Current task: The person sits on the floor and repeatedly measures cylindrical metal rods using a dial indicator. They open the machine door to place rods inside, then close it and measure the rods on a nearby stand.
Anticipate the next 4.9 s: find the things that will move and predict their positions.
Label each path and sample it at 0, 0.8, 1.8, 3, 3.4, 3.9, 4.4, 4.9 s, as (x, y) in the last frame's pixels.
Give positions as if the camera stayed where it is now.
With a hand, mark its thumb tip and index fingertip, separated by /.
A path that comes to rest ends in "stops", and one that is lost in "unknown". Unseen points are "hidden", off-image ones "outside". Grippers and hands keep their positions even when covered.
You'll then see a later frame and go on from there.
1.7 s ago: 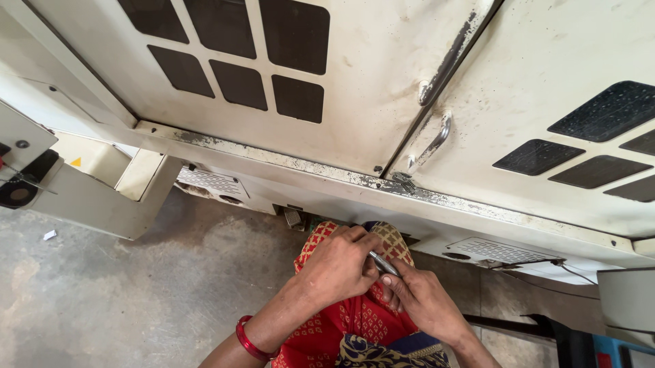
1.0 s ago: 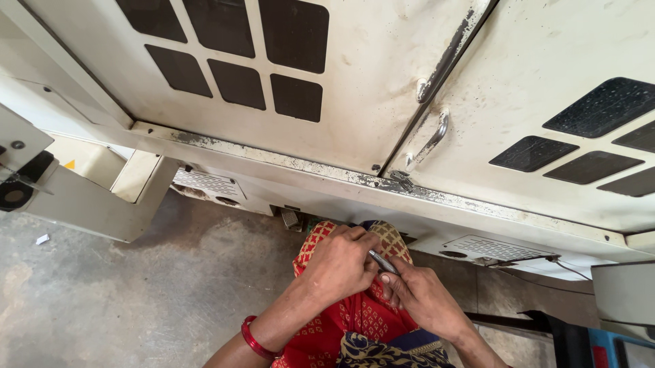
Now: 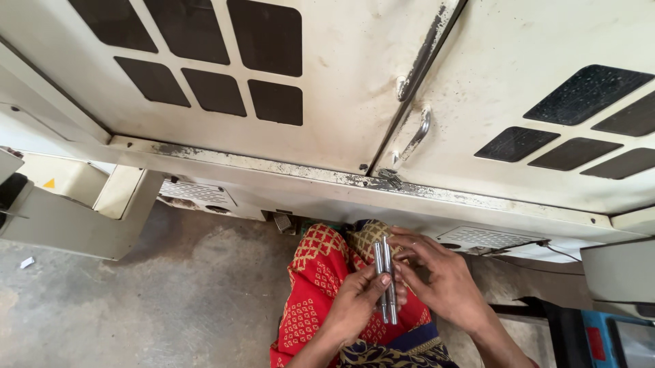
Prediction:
shiny steel rod: (390, 279) (392, 278) (388, 273) (389, 271) (389, 269) (391, 270) (559, 331) outside
shiny steel rod: (382, 282) (382, 280) (379, 270) (379, 270) (379, 267) (381, 268) (399, 296) (384, 292)
left hand: (385, 275)/(399, 275) (390, 277)/(401, 282) (386, 272)/(399, 275) (387, 271)/(397, 273) (386, 271)/(397, 268) (387, 270)/(400, 273) (405, 289)/(415, 298) (388, 284)/(398, 290)
right hand: (398, 267)/(393, 242) (424, 235)/(417, 222) (401, 270)/(399, 258) (403, 257)/(393, 256) (399, 261)/(393, 259) (406, 257)/(393, 258) (526, 323)/(512, 315) outside

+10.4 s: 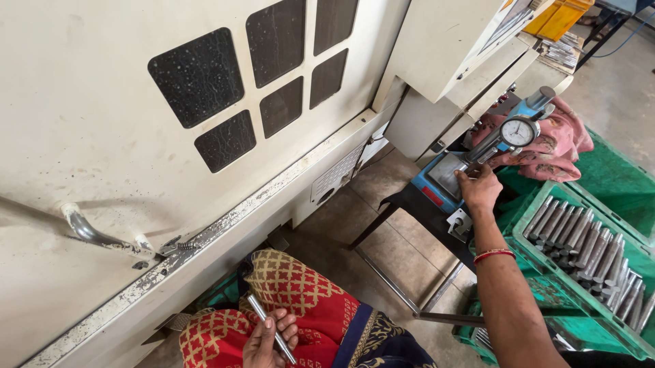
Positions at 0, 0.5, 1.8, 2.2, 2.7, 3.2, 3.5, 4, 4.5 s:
shiny steel rod: (475, 167) (472, 177) (475, 173) (473, 173) (474, 175) (476, 181) (478, 180) (480, 179) (483, 178)
right hand: (458, 173)/(472, 171) (457, 181)/(461, 180) (461, 179)/(468, 177) (462, 176)/(470, 176) (464, 178)/(471, 175) (470, 182)/(484, 179) (416, 235)/(420, 235) (467, 190)/(476, 194) (471, 178)/(491, 174)

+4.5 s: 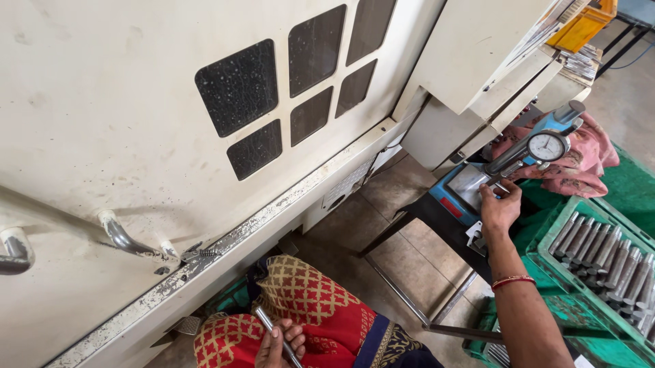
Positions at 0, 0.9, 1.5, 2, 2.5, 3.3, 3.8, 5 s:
shiny steel rod: (495, 187) (493, 179) hidden hidden hidden (322, 328) stops
shiny steel rod: (279, 338) (284, 337) (321, 302) (505, 212) (449, 222) (488, 183) stops
left hand: (275, 328)/(288, 322) (279, 328)/(292, 323) (319, 299)/(329, 288) (344, 307)/(355, 303) (348, 290)/(359, 283) (302, 307)/(314, 302) stops
right hand: (484, 187)/(504, 184) (484, 182)/(490, 180) (366, 284)/(360, 271) (478, 203)/(479, 202) (445, 219)/(440, 228) (478, 186)/(483, 182) (470, 197)/(481, 196) (474, 193)/(482, 192)

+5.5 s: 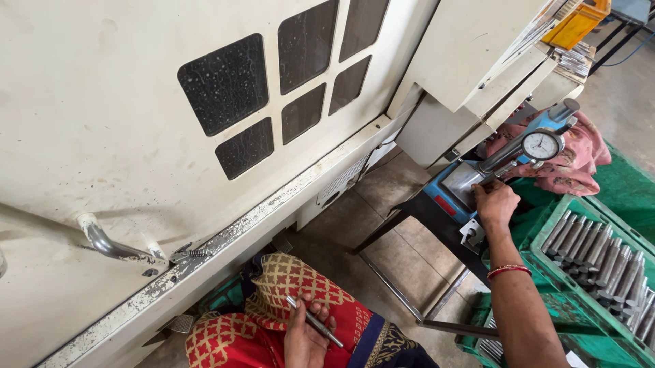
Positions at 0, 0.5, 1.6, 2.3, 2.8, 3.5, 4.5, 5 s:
shiny steel rod: (315, 322) (316, 321) (322, 310) (323, 309) (323, 317) (312, 329) stops
shiny steel rod: (491, 178) (492, 177) (487, 180) (330, 304) (399, 263) (494, 181) stops
left hand: (296, 303)/(308, 298) (298, 301)/(310, 297) (301, 294)/(313, 282) (314, 289)/(323, 275) (310, 298)/(321, 286) (299, 310)/(309, 300) stops
right hand: (475, 186)/(482, 185) (475, 184)/(483, 185) (472, 182)/(477, 186) (336, 314)/(333, 304) (402, 262)/(394, 264) (478, 189)/(485, 188) (470, 195)/(483, 195) (471, 194)/(481, 194)

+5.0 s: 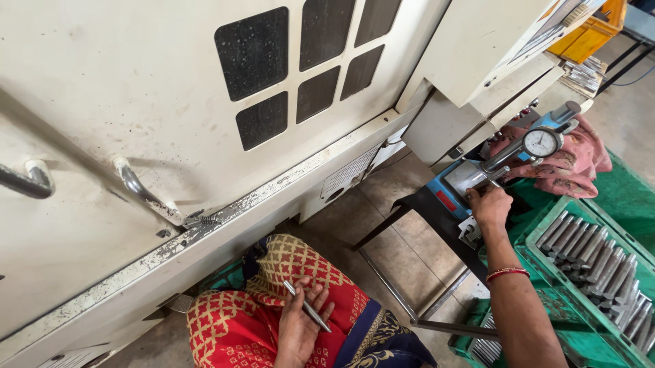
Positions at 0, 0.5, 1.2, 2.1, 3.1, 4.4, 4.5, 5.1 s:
shiny steel rod: (307, 307) (306, 308) (306, 308) (305, 307) (308, 307) (300, 274) (322, 272) hidden
shiny steel rod: (489, 180) (490, 176) (492, 174) (493, 174) hidden hidden hidden (473, 220)
left hand: (297, 286)/(307, 280) (296, 290)/(306, 281) (295, 291)/(306, 283) (295, 289)/(305, 280) (294, 290)/(308, 280) (289, 276)/(286, 258) (295, 281)/(295, 263) (305, 297)/(314, 286)
right hand: (468, 190)/(477, 190) (472, 187)/(481, 187) (474, 183)/(481, 184) (475, 179)/(481, 180) (343, 272)/(347, 270) (309, 286)/(303, 274) (330, 281)/(324, 267) (450, 227)/(478, 228)

